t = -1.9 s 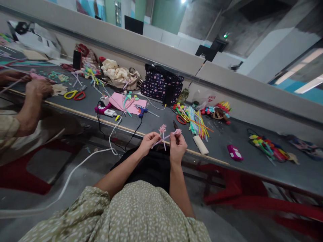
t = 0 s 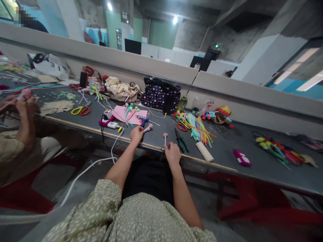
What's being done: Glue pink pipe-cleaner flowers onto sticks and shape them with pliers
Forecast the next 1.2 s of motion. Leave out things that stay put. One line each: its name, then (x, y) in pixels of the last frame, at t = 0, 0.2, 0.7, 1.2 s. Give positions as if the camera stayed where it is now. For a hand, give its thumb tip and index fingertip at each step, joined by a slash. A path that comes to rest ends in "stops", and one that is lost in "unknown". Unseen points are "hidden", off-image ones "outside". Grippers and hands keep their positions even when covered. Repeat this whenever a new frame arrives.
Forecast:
pink pipe-cleaner flower: (166, 137) (165, 138) (161, 139) (156, 137)
left hand: (143, 132)/(143, 130) (146, 131)/(146, 130) (164, 138)/(162, 140) (158, 135)/(157, 136)
right hand: (166, 146)/(168, 145) (164, 147)/(165, 147) (162, 149)/(160, 150) (177, 143)/(182, 139)

